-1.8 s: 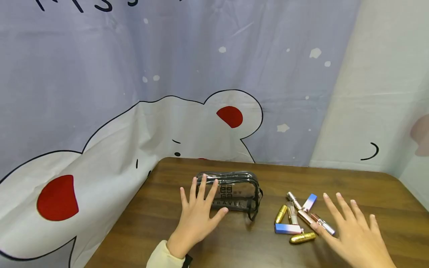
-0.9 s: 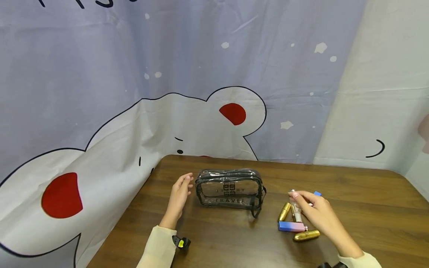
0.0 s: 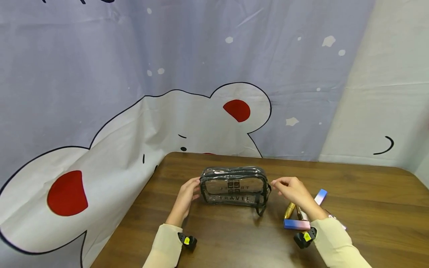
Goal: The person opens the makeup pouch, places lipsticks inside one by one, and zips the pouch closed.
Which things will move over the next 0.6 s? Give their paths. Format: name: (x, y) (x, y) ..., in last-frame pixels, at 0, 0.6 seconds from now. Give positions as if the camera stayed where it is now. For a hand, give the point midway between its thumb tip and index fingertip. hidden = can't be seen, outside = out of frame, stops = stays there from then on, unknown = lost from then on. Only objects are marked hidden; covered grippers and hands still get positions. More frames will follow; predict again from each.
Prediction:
right hand: (271, 183) (247, 167)

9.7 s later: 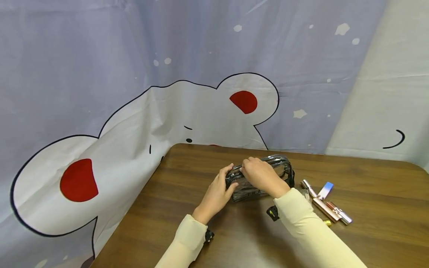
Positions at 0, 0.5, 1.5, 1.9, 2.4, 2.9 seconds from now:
right hand: (242, 171) (228, 177) (225, 183) (243, 175) (268, 171) unknown

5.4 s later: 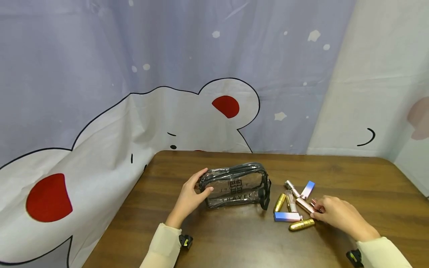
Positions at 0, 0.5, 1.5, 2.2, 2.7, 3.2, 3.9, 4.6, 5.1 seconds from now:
rose gold rectangular lipstick: (308, 208) (307, 208) (310, 202) (295, 177) (280, 165) (259, 161) (246, 166) (236, 177) (232, 198)
right hand: (311, 213) (311, 214) (315, 207) (300, 178) (283, 165) (262, 160) (249, 164) (241, 170) (248, 170)

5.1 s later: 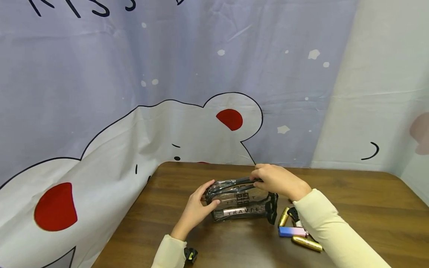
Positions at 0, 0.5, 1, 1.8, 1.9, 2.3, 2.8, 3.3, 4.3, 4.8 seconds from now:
right hand: (252, 183) (258, 180) (275, 178) (304, 189) (307, 190) (312, 195) (313, 199) (313, 200) (316, 205) (320, 205)

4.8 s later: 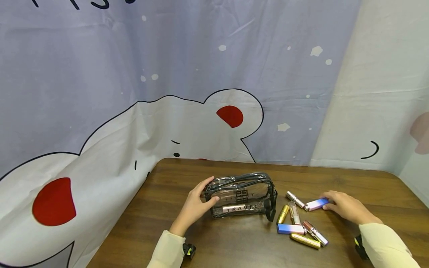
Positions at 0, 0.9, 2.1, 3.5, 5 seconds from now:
blue and pink gradient lipstick: (317, 204) (319, 197) (300, 179) (260, 169) (246, 185)
right hand: (318, 203) (323, 195) (304, 178) (263, 164) (243, 177)

